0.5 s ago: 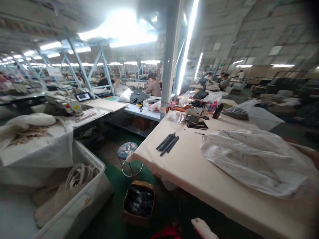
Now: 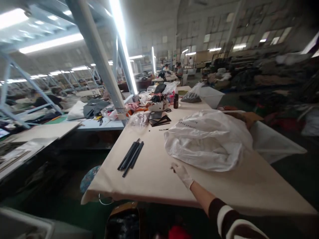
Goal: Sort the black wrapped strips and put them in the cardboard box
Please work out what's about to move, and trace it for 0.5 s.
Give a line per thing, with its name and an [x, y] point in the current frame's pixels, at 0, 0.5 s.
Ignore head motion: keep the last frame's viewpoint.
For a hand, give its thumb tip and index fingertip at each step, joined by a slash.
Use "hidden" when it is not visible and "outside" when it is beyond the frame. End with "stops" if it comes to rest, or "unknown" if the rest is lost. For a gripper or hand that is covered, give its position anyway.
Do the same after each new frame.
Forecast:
right hand: [172, 163]/[171, 169] [195, 144]/[200, 143]

